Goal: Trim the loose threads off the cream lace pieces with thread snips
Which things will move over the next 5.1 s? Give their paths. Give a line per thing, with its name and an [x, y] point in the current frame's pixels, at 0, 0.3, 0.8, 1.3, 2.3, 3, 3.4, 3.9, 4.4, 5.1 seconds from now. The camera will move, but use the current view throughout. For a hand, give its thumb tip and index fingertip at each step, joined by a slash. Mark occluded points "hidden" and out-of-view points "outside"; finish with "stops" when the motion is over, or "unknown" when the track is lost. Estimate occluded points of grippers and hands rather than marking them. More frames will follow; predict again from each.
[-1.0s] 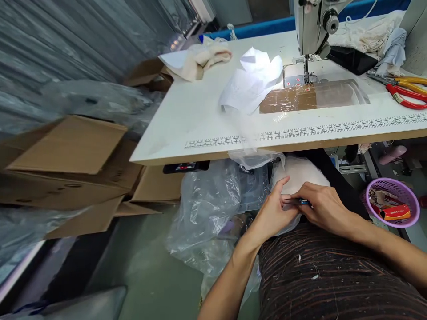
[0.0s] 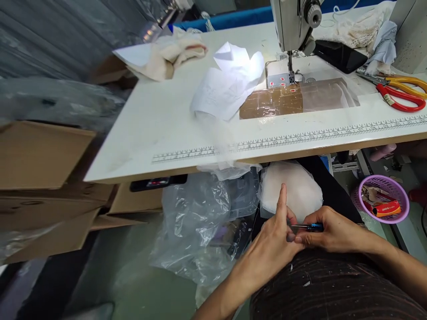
blue thread snips: [310, 227] [321, 208] [316, 201] [339, 197] [283, 194] [283, 188] [290, 162] [290, 170] [283, 182] [263, 183]
sheer cream lace piece: [293, 235] [295, 238] [297, 218] [295, 194] hidden hidden hidden hidden hidden hidden
sheer cream lace piece: [228, 170] [228, 170] [228, 170] [228, 170] [203, 207] [238, 220] [239, 193] [242, 201] [242, 215] [226, 230]
white fabric scrap: [228, 82] [228, 82] [228, 82] [228, 82] [228, 82] [226, 108] [249, 80] [251, 96] stops
left hand: [301, 239]/[279, 182] [304, 245]/[293, 189] [292, 228]/[290, 186] [291, 193]/[280, 168] [231, 202]/[234, 208] [253, 155]/[235, 149] [268, 112]/[266, 115] [202, 193]/[191, 189] [262, 184]/[265, 191] [262, 190]/[265, 190]
right hand: [290, 241]/[302, 250] [301, 213]/[313, 225] [298, 206]/[304, 212] [325, 192]/[329, 186] [260, 200]/[267, 208] [265, 192]/[267, 199] [268, 158]/[278, 176] [259, 174]/[274, 187] [259, 189]/[278, 199] [254, 178]/[270, 193]

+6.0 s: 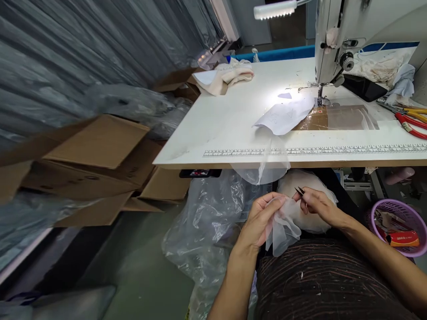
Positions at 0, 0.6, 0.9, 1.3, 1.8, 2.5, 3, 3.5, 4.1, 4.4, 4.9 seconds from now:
blue thread snips: [301, 192] [317, 192] [319, 201] [324, 192] [330, 251] [330, 214] [326, 213] [316, 211] [309, 214] [309, 214] [320, 217]
sheer cream lace piece: [284, 226] [297, 219] [302, 213] [305, 206] [308, 261] [314, 230] [301, 240] [297, 235] [296, 239] [296, 241] [301, 247]
left hand: [288, 198]/[287, 202] [281, 197]/[278, 193] [301, 216]/[299, 198] [294, 201]/[297, 182] [306, 256]/[320, 252] [318, 224]/[321, 215] [315, 218]/[315, 217] [309, 215]/[301, 221] [310, 217]/[303, 221] [312, 218]/[304, 222] [321, 233]/[306, 201]
right hand: [300, 194]/[295, 205] [306, 194]/[301, 205] [304, 200]/[303, 216] [310, 191]/[312, 200] [312, 264]/[316, 269] [314, 219]/[320, 228] [309, 219]/[319, 228] [313, 211]/[314, 227] [311, 214]/[308, 221] [308, 212]/[311, 222] [308, 224]/[303, 224]

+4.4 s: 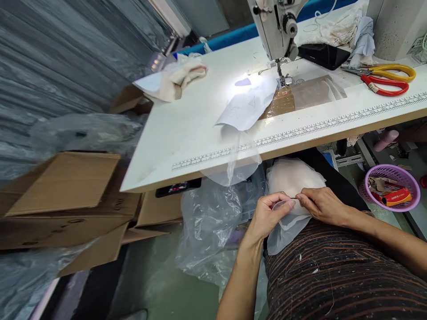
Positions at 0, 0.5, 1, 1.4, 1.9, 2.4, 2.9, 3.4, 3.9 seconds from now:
blue thread snips: [296, 198] [306, 199] [339, 175] [337, 174] [290, 167] [274, 166] [284, 161] [279, 162] [261, 170]
sheer cream lace piece: [287, 227] [292, 231] [301, 188] [300, 185] hidden hidden hidden hidden hidden
sheer cream lace piece: [232, 160] [232, 160] [232, 160] [232, 160] [232, 160] [243, 179] [274, 187] [270, 190] [262, 196]
white fabric scrap: [248, 103] [248, 103] [248, 103] [248, 103] [248, 103] [245, 116] [251, 118] stops
left hand: [296, 202]/[292, 207] [308, 214]/[293, 187] [289, 189]/[284, 176] [292, 186]/[288, 174] [226, 193]/[216, 193] [185, 169]/[187, 161] [257, 171]/[268, 165] [260, 168]/[265, 170] [260, 176]/[267, 174]
right hand: [295, 197]/[301, 206] [294, 209]/[290, 210] [326, 173]/[327, 181] [329, 175]/[324, 174] [272, 166]/[273, 170] [251, 173]/[263, 180] [276, 175]/[283, 179] [276, 157]/[281, 175] [257, 167]/[273, 180]

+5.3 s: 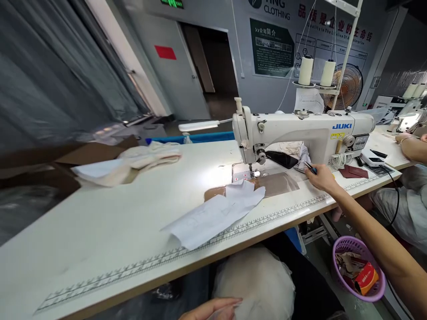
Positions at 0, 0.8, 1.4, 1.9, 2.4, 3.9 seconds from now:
blue thread snips: [312, 169] [290, 188] [284, 257] [286, 254] hidden [307, 244]
sheer cream lace piece: [277, 184] [294, 228] [262, 297] [265, 292] outside [300, 287]
right hand: [304, 169]/[307, 179] [273, 202]/[286, 205] [270, 264]/[272, 267] [275, 267]/[275, 260] outside [298, 253]/[298, 254]

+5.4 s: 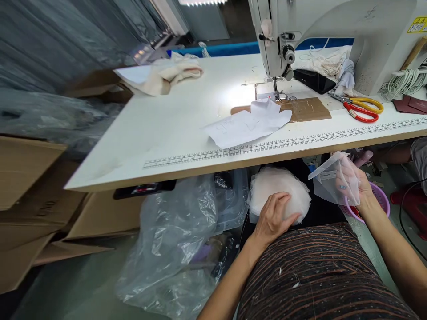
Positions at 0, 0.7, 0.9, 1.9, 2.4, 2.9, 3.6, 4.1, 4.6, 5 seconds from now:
blue thread snips: hidden hidden hidden [325, 167] [323, 218] [316, 180] [323, 170] [306, 178] [311, 162] [316, 145]
stack of cream lace pieces: [280, 196] [280, 196] [280, 196] [280, 196] [280, 196] [280, 196] [280, 196] [280, 196] [272, 200] [278, 198]
sheer cream lace piece: [336, 180] [337, 181] [338, 181] [296, 196] [314, 242] [289, 197] [285, 195] hidden hidden hidden
left hand: [297, 214]/[292, 198] [295, 191]/[296, 195] [308, 203]/[308, 199] [276, 175]/[280, 184] [290, 248]/[289, 236] [278, 187]/[270, 176] [274, 192]/[262, 183] [249, 187]/[244, 187] unknown
right hand: [341, 155]/[339, 161] [341, 158]/[338, 164] [341, 159]/[340, 162] [312, 169]/[311, 173] [314, 242]/[315, 241] [303, 178]/[303, 184] [313, 169]/[308, 173] [296, 178]/[297, 176] [286, 180]/[288, 179] [315, 142]/[309, 149]

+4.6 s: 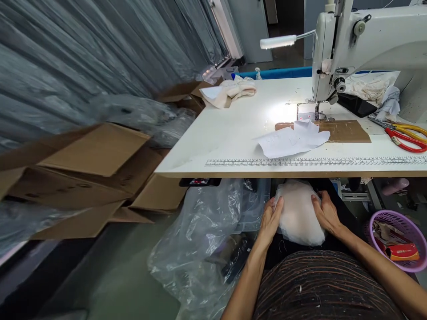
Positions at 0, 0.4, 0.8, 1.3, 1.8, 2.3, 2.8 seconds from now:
blue thread snips: [343, 182] [353, 167] [376, 146] stops
stack of cream lace pieces: [299, 212] [304, 212] [303, 213] [303, 209] [280, 210] [282, 210] [272, 218]
right hand: [313, 195]/[314, 194] [357, 165]/[345, 170] [363, 161]/[365, 143] [312, 207]/[313, 190] [286, 207]/[289, 192] [290, 206]/[293, 194] [277, 205]/[267, 206]

